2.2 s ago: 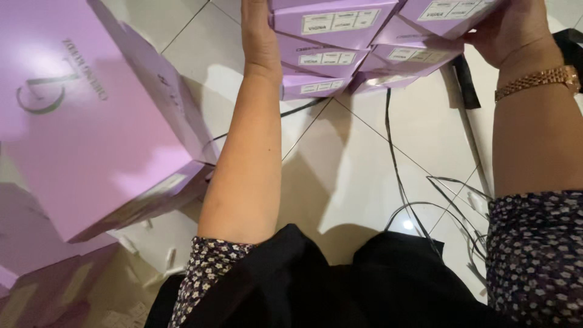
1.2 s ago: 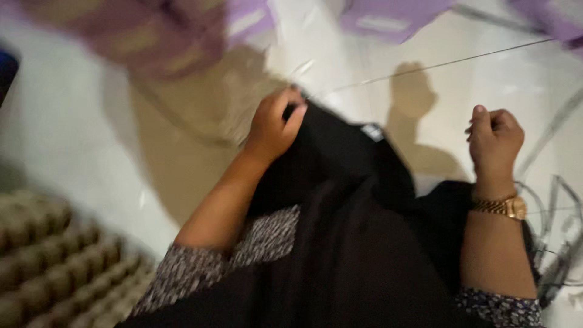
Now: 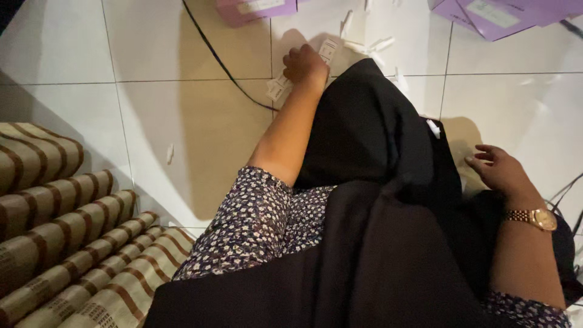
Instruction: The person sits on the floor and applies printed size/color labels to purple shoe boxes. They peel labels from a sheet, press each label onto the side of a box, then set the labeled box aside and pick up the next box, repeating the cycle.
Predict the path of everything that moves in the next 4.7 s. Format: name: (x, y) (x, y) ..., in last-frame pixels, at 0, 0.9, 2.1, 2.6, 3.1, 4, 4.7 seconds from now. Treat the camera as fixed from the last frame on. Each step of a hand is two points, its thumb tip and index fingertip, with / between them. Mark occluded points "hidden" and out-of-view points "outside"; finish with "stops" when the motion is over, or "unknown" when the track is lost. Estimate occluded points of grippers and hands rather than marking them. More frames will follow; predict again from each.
bunch of white printed labels: (314, 60) (304, 84) (301, 87) (257, 103) (411, 109) (436, 114) (351, 56)
left hand: (323, 64)/(309, 51) (311, 101)/(293, 62) (299, 91)/(292, 77) (262, 88)/(262, 83) (430, 79)/(436, 64) (442, 101)/(435, 95) (364, 55)/(352, 51)
right hand: (464, 156)/(476, 143) (462, 164)/(477, 151) (485, 175)/(503, 158) (475, 166)/(495, 147) (473, 166)/(482, 156) (456, 119)/(451, 122) (468, 125)/(459, 126)

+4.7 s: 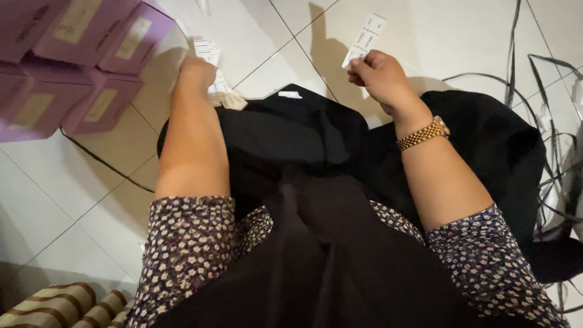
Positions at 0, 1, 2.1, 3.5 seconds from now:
bunch of white printed labels: (215, 75) (241, 68) stops
white printed size label: (364, 41) (347, 40) (366, 46) (333, 62)
left hand: (230, 62)/(223, 65) (327, 58)/(326, 56) (332, 71)/(332, 71) (328, 62)/(333, 67)
right hand: (351, 58)/(347, 64) (328, 68)/(330, 57) (360, 50)/(360, 51) (339, 63)/(339, 63)

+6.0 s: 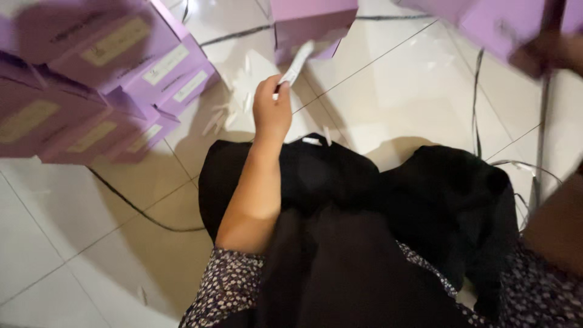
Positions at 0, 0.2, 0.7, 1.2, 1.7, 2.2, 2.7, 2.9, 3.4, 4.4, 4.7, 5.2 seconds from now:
white printed size label: (295, 66) (300, 51) (418, 97) (466, 80) (479, 72) (458, 111) (441, 148) (437, 148) (437, 148) (439, 143) stops
purple shoe box: hidden (472, 65) (438, 124) (464, 114) (464, 114) (458, 132) (444, 158) stops
left hand: (287, 85)/(284, 78) (291, 82)/(293, 75) (380, 116)/(387, 108) (430, 93)/(432, 81) (440, 63)/(426, 68) (420, 108)/(413, 107) (413, 145)/(403, 144) (411, 144)/(402, 145) (408, 146)/(402, 145) (414, 143)/(402, 140) stops

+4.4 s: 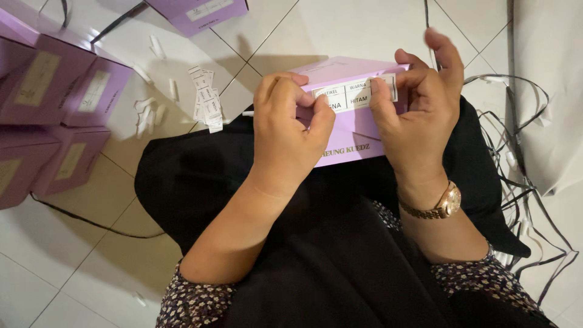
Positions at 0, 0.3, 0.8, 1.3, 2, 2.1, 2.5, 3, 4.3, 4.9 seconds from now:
white printed size label: (353, 94) (356, 94) (355, 95) (353, 96) (352, 94) (350, 94) (341, 108) (417, 26) (373, 39) (320, 32)
purple shoe box: (350, 113) (351, 112) (349, 112) (344, 109) (338, 115) (335, 116) (326, 124) (331, 10) outside outside
left hand: (324, 102)/(306, 102) (326, 101)/(308, 101) (326, 102)/(308, 103) (331, 100)/(289, 75) (319, 108)/(296, 72) (310, 112)/(294, 72) (290, 121)/(276, 61) (233, 67)/(227, 60) (246, 72)/(233, 69) (250, 79)/(238, 75)
right hand: (373, 81)/(390, 86) (380, 87)/(425, 70) (393, 76)/(432, 41) (377, 97)/(410, 53) (398, 96)/(402, 66) (395, 103)/(401, 70) (345, 184)/(340, 100) (369, 106)/(420, 45) (347, 81)/(387, 49) (315, 68)/(338, 38)

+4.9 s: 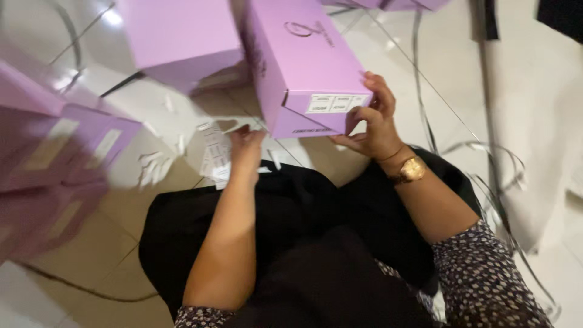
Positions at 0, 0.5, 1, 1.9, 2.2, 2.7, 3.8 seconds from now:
white printed size label: (337, 104) (294, 7) hidden hidden hidden hidden hidden
purple shoe box: (305, 68) (285, 6) hidden hidden hidden hidden hidden
white printed size label: hidden hidden hidden hidden hidden (226, 147) (319, 130)
left hand: (261, 132)/(247, 126) (273, 135)/(265, 131) (278, 130)/(270, 126) (150, 131)/(151, 122) (155, 124)/(153, 120) (172, 116)/(179, 108) (297, 148)/(295, 148)
right hand: (329, 132)/(354, 112) (306, 41)/(302, 16) (300, 46)/(301, 13) (228, 151)/(230, 132) (224, 148)/(210, 124) (235, 134)/(232, 130) (343, 117)/(346, 116)

